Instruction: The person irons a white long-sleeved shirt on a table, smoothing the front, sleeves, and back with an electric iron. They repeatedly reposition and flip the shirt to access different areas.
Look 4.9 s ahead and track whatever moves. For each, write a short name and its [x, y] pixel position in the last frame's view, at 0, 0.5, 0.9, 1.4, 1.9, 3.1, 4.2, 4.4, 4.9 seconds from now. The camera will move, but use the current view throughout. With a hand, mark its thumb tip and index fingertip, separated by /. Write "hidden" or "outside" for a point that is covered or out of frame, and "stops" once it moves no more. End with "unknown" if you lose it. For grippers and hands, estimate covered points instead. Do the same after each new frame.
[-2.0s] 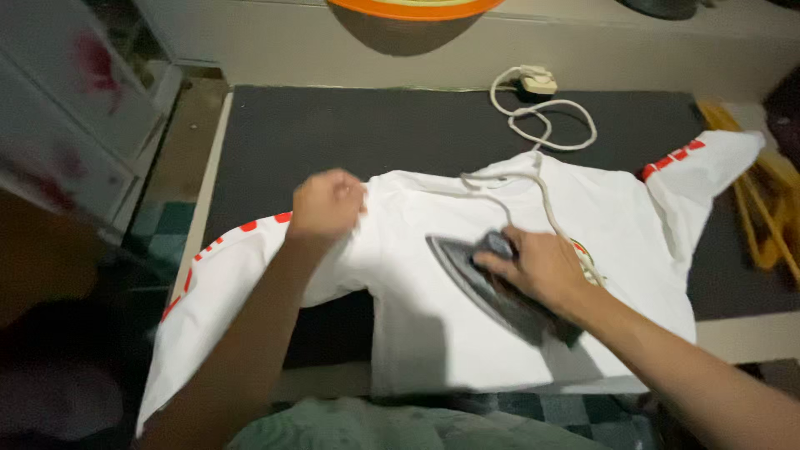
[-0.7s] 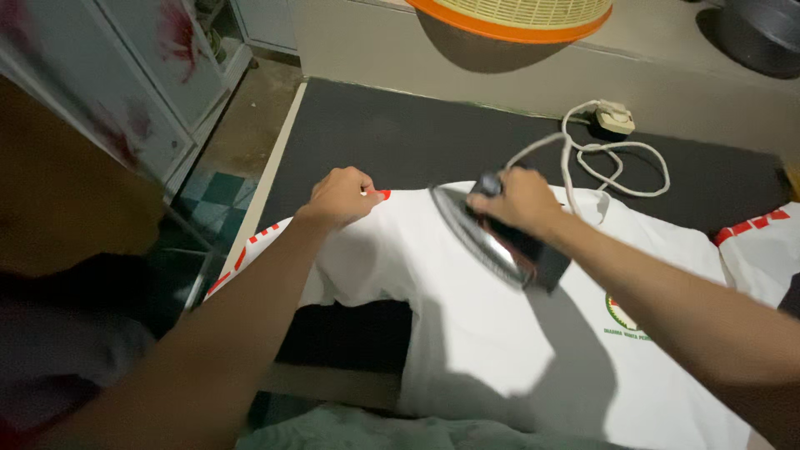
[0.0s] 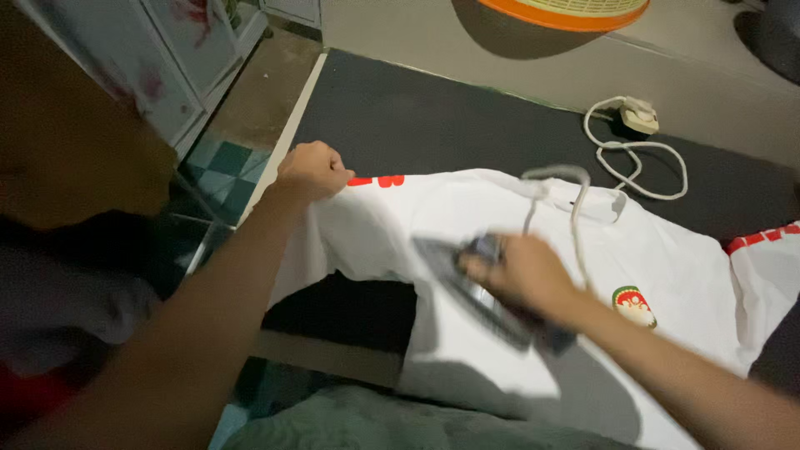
electric iron: [494, 290] [519, 311] [560, 265] [591, 259] [561, 220] [486, 319] [504, 284] [485, 323] [555, 325]
white long-sleeved shirt: [538, 300] [573, 317] [573, 317] [553, 309] [538, 298] [553, 292] [539, 298] [542, 283] [548, 300]
left hand: [345, 179]/[334, 185] [529, 198]/[550, 166] [661, 140]/[707, 125] [466, 194]/[449, 195] [436, 186]/[419, 186] [364, 234]/[352, 262] [332, 255]/[338, 267] [327, 257]/[335, 274] [401, 385]/[387, 387]
right hand: [464, 265]/[479, 249] [499, 278]/[525, 273] [544, 227]/[570, 229] [573, 215]/[601, 225] [543, 180]/[571, 188] [467, 293]/[485, 280] [483, 249]/[505, 258] [462, 301]/[488, 296] [523, 312]/[526, 294]

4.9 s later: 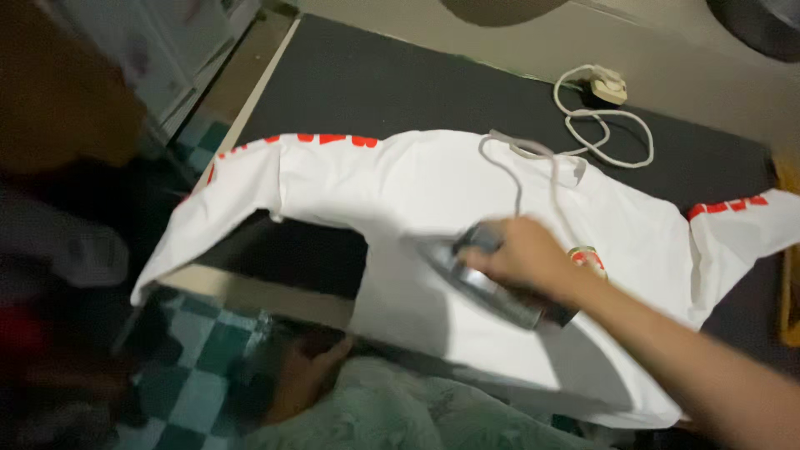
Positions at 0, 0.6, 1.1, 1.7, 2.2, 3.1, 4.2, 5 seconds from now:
electric iron: [498, 275] [469, 346] [549, 356] [639, 328] [635, 383] [752, 350] [627, 298] [552, 231]
white long-sleeved shirt: [506, 250] [506, 250] [510, 288] [522, 312] [520, 308] [451, 335] [402, 267] [403, 272]
left hand: [352, 334]/[340, 340] [302, 347]/[297, 333] [313, 328]/[316, 319] [312, 313]/[307, 310] [318, 311]/[315, 309] [235, 263]/[226, 241] [393, 191]/[401, 160] [404, 176]/[398, 165]
right hand: [467, 260]/[473, 247] [412, 296]/[427, 270] [497, 311]/[508, 286] [607, 295]/[625, 283] [574, 336]/[586, 326] [719, 298]/[748, 305] [576, 273]/[584, 244] [515, 204]/[539, 200]

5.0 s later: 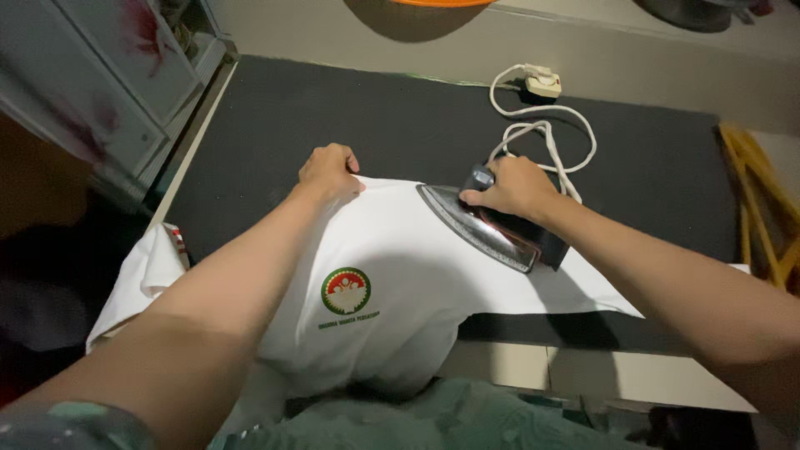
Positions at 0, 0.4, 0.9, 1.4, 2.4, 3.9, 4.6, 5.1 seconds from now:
electric iron: [492, 225] [475, 218] [484, 214] [465, 218] [679, 280] [719, 253] stops
white long-sleeved shirt: [375, 281] [375, 280] [377, 278] [376, 276] [381, 275] [398, 302] [444, 356] [402, 277]
left hand: [359, 187]/[354, 176] [346, 192]/[321, 200] [353, 187]/[347, 199] [335, 172]/[329, 191] [321, 181]/[305, 173] [362, 306]/[363, 301] [313, 338]/[335, 310] [228, 177]/[262, 153]
right hand: [465, 201]/[491, 193] [447, 196]/[477, 185] [456, 193]/[487, 181] [435, 198]/[466, 187] [642, 256]/[671, 235] [448, 327]/[457, 322] [440, 249]/[465, 192] [562, 290]/[565, 244]

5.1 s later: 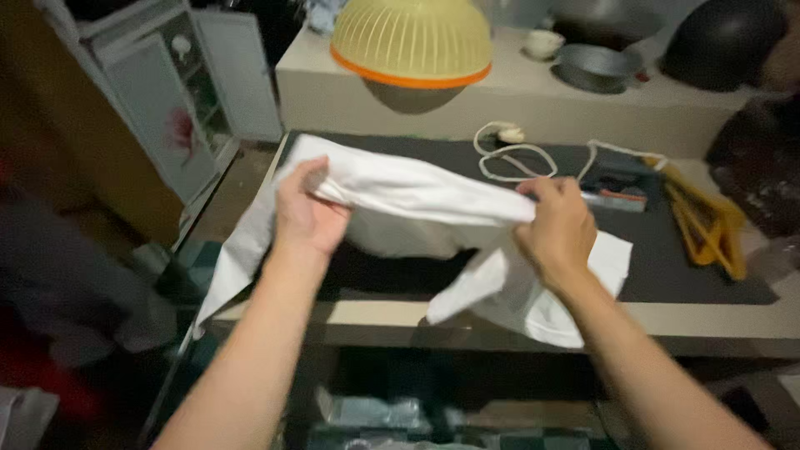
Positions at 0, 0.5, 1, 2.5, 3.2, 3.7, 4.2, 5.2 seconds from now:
electric iron: [615, 185] [615, 185] [615, 185] [615, 185] [620, 176] [618, 208] [476, 196] [321, 195]
white long-sleeved shirt: [425, 212] [409, 81] [419, 145] [403, 204] [423, 203] [423, 203] [387, 217] [371, 208]
left hand: [319, 161]/[333, 155] outside outside [180, 287]/[213, 256] [352, 248]/[307, 238] [399, 270]/[374, 250] [231, 241]/[215, 225] [219, 235]/[204, 239]
right hand: [529, 224]/[522, 190] [657, 10]/outside [593, 92]/[590, 74] [590, 285]/[575, 273] [615, 194]/[610, 177] [605, 210]/[610, 211] [441, 244]/[454, 241] [328, 232]/[352, 224]

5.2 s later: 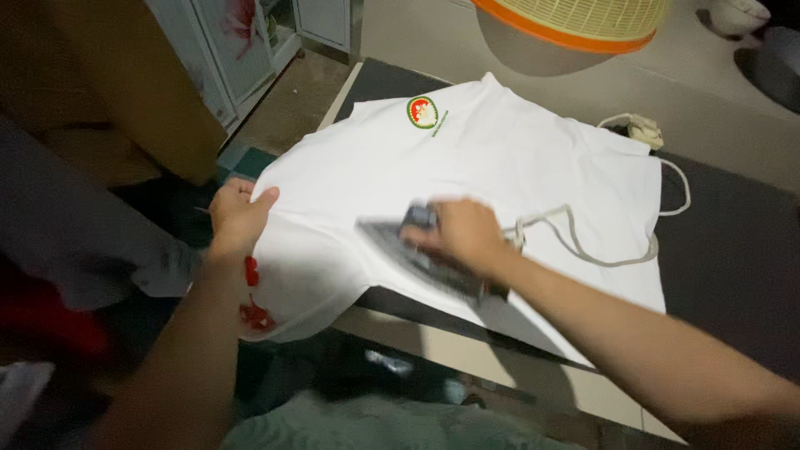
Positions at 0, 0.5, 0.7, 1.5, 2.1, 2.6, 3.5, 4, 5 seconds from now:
electric iron: [432, 256] [515, 253] [573, 286] [634, 295] [618, 242] [532, 206] [674, 346] [791, 336] outside
white long-sleeved shirt: [456, 200] [455, 206] [462, 208] [461, 215] [461, 215] [461, 215] [461, 215] [480, 219] [434, 221]
left hand: [276, 192]/[258, 191] [279, 189]/[258, 184] [285, 195]/[266, 184] [442, 248]/[426, 211] [435, 242]/[418, 208] [383, 243]/[363, 212] [382, 247]/[358, 219] [545, 359]/[566, 328] [365, 289]/[373, 261]
right hand: [406, 241]/[435, 230] [493, 233]/[516, 231] [549, 261]/[580, 267] [612, 279]/[646, 284] [569, 216]/[606, 225] [484, 183]/[520, 177] [654, 325]/[680, 319] [734, 305]/[791, 280] [550, 291]/[551, 277]

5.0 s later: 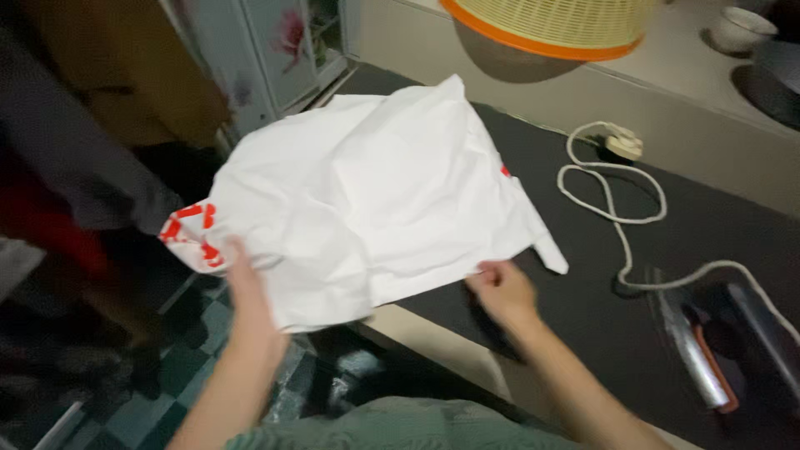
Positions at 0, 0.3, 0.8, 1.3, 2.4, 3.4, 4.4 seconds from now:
white long-sleeved shirt: [369, 206] [361, 205] [362, 199] [354, 187] [363, 171] [340, 53] [377, 220]
left hand: [245, 235]/[277, 222] [266, 278]/[279, 255] [268, 287]/[289, 271] [303, 276]/[316, 255] [242, 215]/[252, 219] [112, 60]/[134, 67] [307, 365]/[274, 373]
right hand: [469, 280]/[479, 270] [526, 235]/[553, 212] [506, 216]/[549, 197] [572, 76]/[556, 81] [579, 142]/[580, 149] outside [694, 278]/[716, 247]

